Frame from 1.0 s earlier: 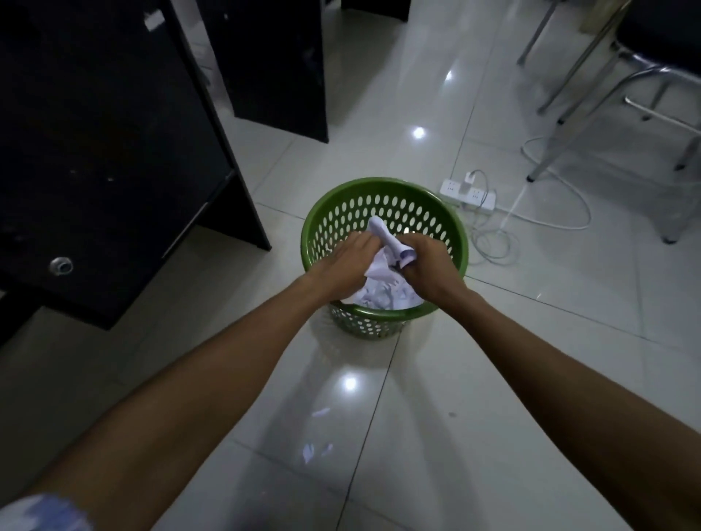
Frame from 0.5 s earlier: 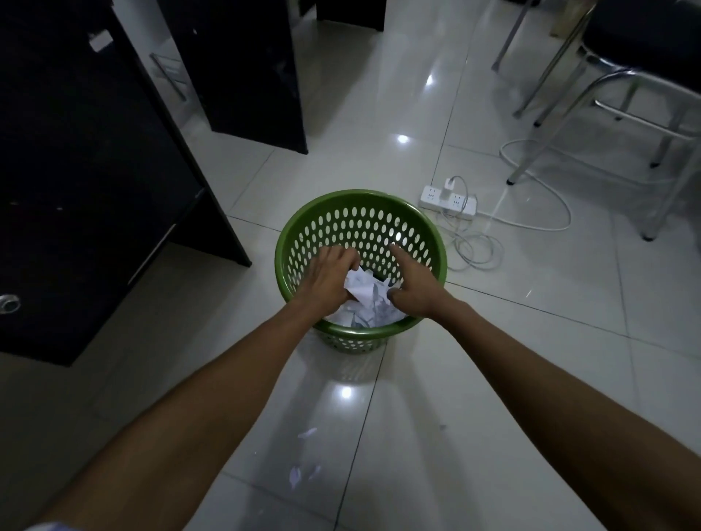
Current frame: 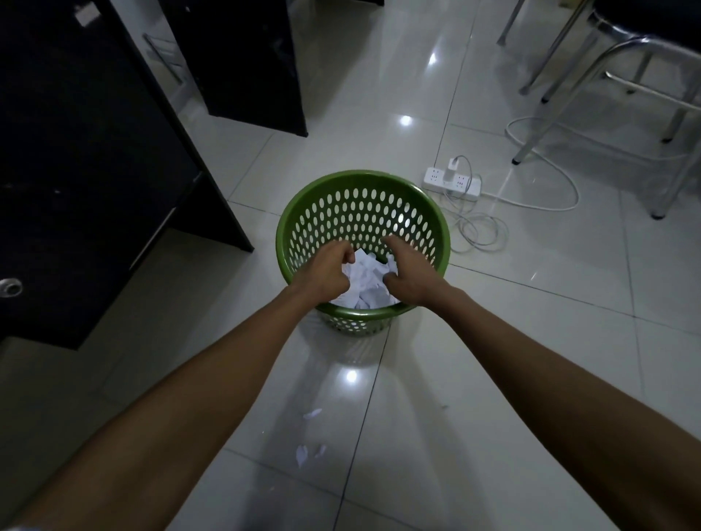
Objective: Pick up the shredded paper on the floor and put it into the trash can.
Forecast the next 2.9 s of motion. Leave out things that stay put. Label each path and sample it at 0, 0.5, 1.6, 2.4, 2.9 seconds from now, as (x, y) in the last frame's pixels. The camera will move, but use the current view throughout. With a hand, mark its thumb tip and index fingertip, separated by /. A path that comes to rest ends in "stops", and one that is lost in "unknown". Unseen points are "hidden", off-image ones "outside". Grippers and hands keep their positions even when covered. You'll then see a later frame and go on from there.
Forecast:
small white paper scrap: (301, 454) (301, 454) hidden (306, 450) (313, 408)
thin white paper strip: (313, 413) (313, 413) hidden (330, 436) (334, 404)
left hand: (337, 278)/(350, 265) (319, 290)/(319, 282) (308, 461)/(303, 450) (303, 450)/(306, 450) (317, 405)/(321, 406)
right hand: (387, 274)/(383, 240) (336, 295)/(343, 261) (313, 465)/(307, 411) (323, 441)/(329, 431) (328, 409)/(338, 402)

